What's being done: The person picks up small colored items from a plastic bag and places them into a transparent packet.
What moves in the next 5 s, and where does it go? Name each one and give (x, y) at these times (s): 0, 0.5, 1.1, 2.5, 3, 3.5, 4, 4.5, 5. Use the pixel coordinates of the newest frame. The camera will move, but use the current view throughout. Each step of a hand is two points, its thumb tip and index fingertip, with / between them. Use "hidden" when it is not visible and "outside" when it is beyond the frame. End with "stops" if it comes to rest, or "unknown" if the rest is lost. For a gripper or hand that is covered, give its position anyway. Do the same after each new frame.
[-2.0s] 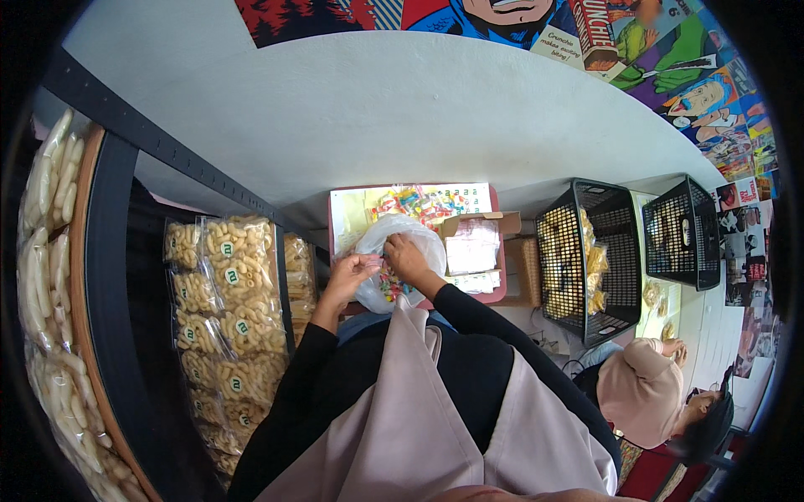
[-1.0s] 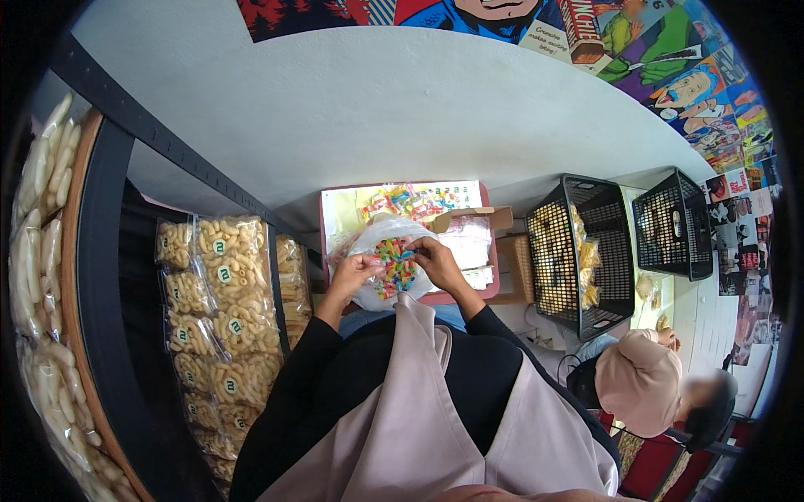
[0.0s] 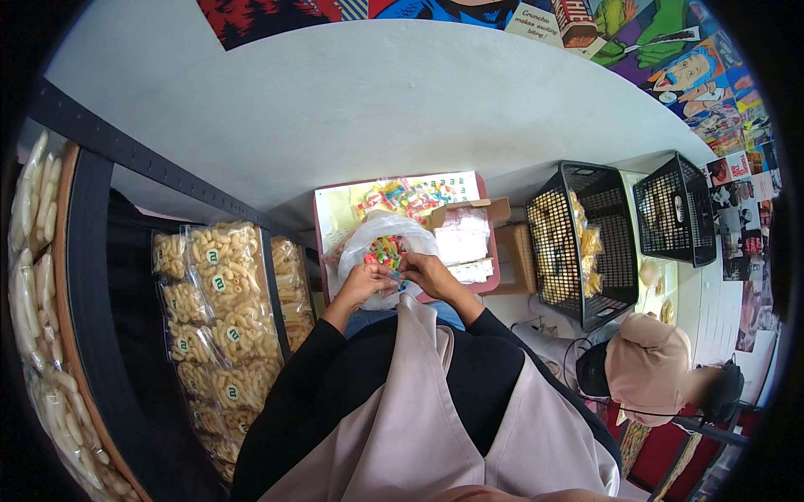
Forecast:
small transparent packet with candies: (391, 284) (371, 268) (366, 269) (380, 286) (371, 263) (357, 263) (359, 267) (361, 268) (369, 270)
left hand: (394, 282)/(394, 275) (377, 267)/(377, 265) (373, 266)/(371, 263) (385, 278)/(386, 277) (372, 256)/(377, 257) (359, 256)/(358, 259) (360, 254)/(363, 259) (363, 255)/(364, 259) (374, 262)/(373, 259)
right hand: (405, 276)/(404, 270) (390, 252)/(393, 251) (392, 253)/(393, 249) (391, 283)/(390, 280) (385, 251)/(385, 249) (403, 263)/(394, 254) (392, 267)/(388, 262) (395, 268)/(391, 263) (411, 254)/(410, 250)

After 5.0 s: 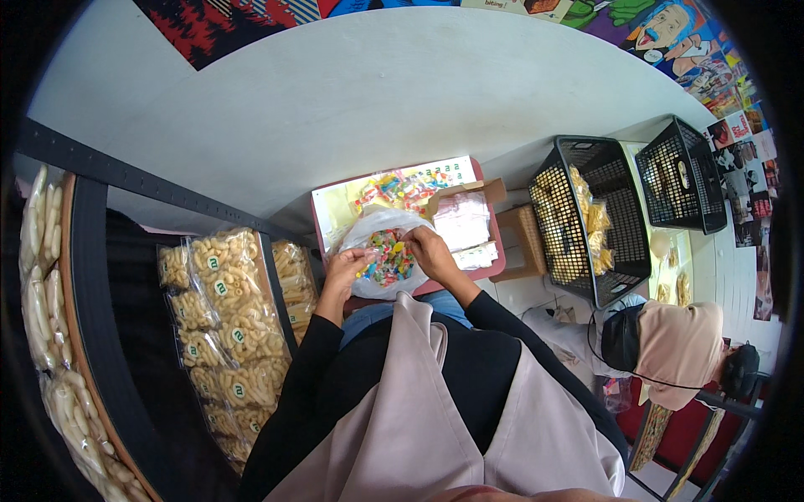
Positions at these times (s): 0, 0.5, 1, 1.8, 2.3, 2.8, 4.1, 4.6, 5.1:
small transparent packet with candies: (369, 264) (381, 265) (379, 265) (384, 264) (360, 259) (349, 264) (350, 269) stops
left hand: (373, 255)/(373, 253) (384, 258)/(388, 256) (384, 259)/(387, 258) (384, 257)/(389, 255) (359, 248)/(358, 247) (349, 252)/(345, 252) (345, 259)/(340, 259) (340, 264)/(336, 264) (345, 265)/(341, 266)
right hand: (409, 244)/(408, 239) (407, 242)/(405, 238) (406, 241)/(404, 237) (401, 253)/(400, 247) (410, 248)/(409, 244) (397, 235)/(396, 225) (382, 269)/(373, 267) (386, 257)/(381, 254) (392, 254)/(377, 251)

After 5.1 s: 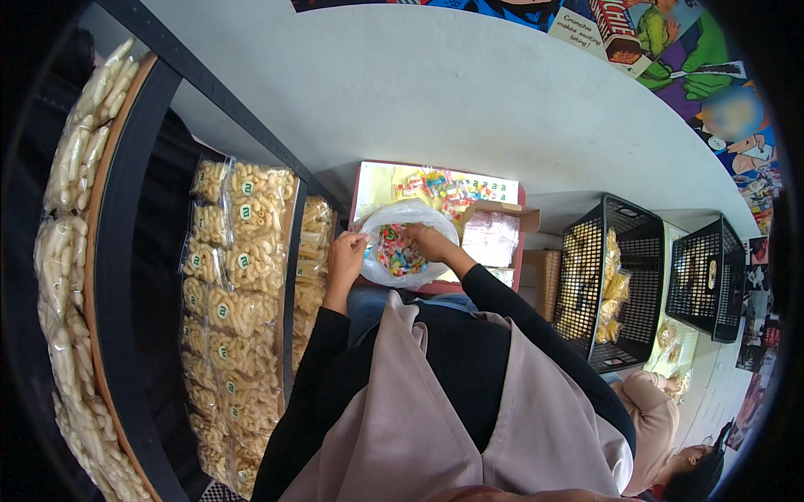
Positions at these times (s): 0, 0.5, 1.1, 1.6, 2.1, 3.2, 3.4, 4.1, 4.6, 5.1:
small transparent packet with candies: (368, 247) (366, 250) (364, 255) (370, 266) (373, 274) (374, 269) (375, 269) (391, 265) (397, 268) (400, 268)
left hand: (368, 237)/(364, 237) (365, 238)/(362, 237) (358, 240)/(364, 240) (365, 253)/(370, 252) (373, 261)/(377, 260) (371, 255)/(377, 256) (373, 255)/(379, 257) (396, 255)/(397, 253) (397, 252)/(401, 255) (399, 252)/(405, 253)
right hand: (415, 246)/(402, 238) (408, 269)/(403, 263) (409, 267)/(403, 261) (419, 239)/(413, 232) (417, 259)/(416, 255) (414, 256)/(411, 251) (411, 251)/(408, 244) (418, 241)/(414, 234) (410, 248)/(409, 242) (410, 253)/(410, 248)

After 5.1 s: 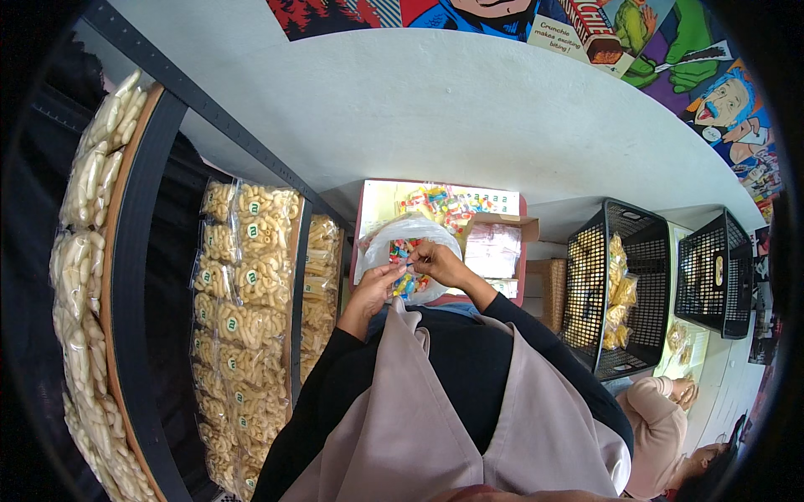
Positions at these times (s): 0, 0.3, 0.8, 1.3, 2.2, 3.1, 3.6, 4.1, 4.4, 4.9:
small transparent packet with candies: (403, 282) (394, 284) (395, 284) (401, 283) (403, 282) (415, 269) (417, 275) (418, 276) (442, 209) hidden
left hand: (402, 267)/(408, 268) (394, 270)/(399, 272) (397, 271)/(401, 271) (403, 273)/(405, 273) (403, 268)/(405, 267) (413, 253)/(416, 252) (418, 262)/(418, 261) (416, 266)/(413, 259) (399, 249)/(393, 232) (381, 260)/(382, 252)
right hand: (412, 267)/(412, 263) (424, 246)/(426, 243) (417, 252)/(419, 247) (416, 259)/(417, 252) (415, 260)/(416, 254) (425, 258)/(428, 248) (431, 264)/(430, 251) (425, 262)/(424, 250) (454, 210)/(455, 203) (487, 256)/(490, 249)

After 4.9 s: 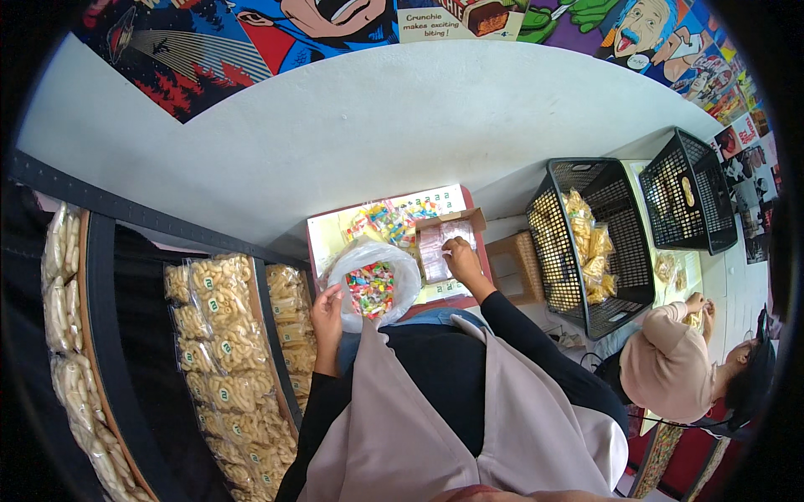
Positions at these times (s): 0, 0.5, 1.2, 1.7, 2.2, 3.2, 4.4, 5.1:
small empty transparent packet: hidden hidden (442, 250) (454, 256) (426, 268) hidden hidden hidden
left hand: (340, 294)/(339, 286) (348, 291)/(347, 284) (371, 283)/(372, 275) (384, 280)/(386, 272) (356, 269)/(355, 249) (350, 260)/(338, 245) (353, 269)/(347, 259) (327, 270)/(324, 268)
right hand: (445, 257)/(445, 249) (442, 259)/(441, 250) (444, 249)/(448, 245) (454, 255)/(462, 250) (427, 264)/(424, 260) (389, 246)/(394, 248) (378, 250)/(381, 252) (380, 256)/(380, 246)

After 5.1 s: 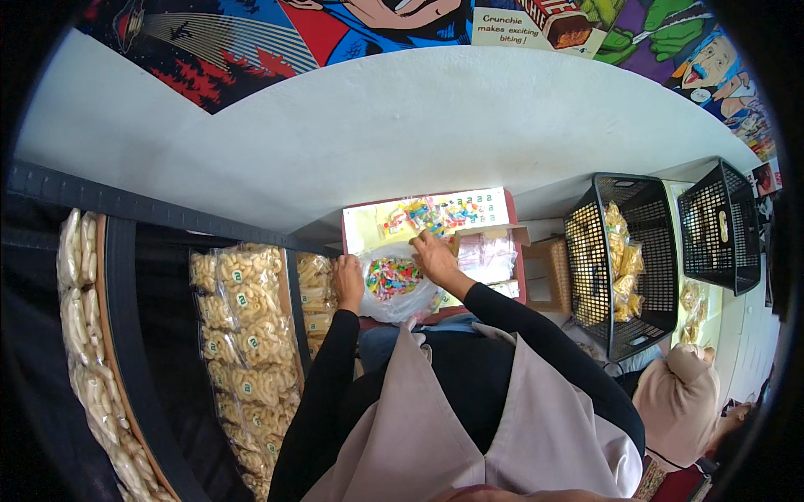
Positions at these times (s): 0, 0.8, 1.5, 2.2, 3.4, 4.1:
left hand: (358, 264)/(355, 261) (372, 304)/(356, 293) (384, 317)/(361, 302) (379, 300)/(371, 293) (370, 297)/(367, 292) (381, 291)/(379, 275)
right hand: (414, 256)/(415, 245) (426, 302)/(436, 290) (420, 299)/(431, 292) (419, 290)/(422, 287) (443, 281)/(442, 280) (437, 277)/(426, 263)

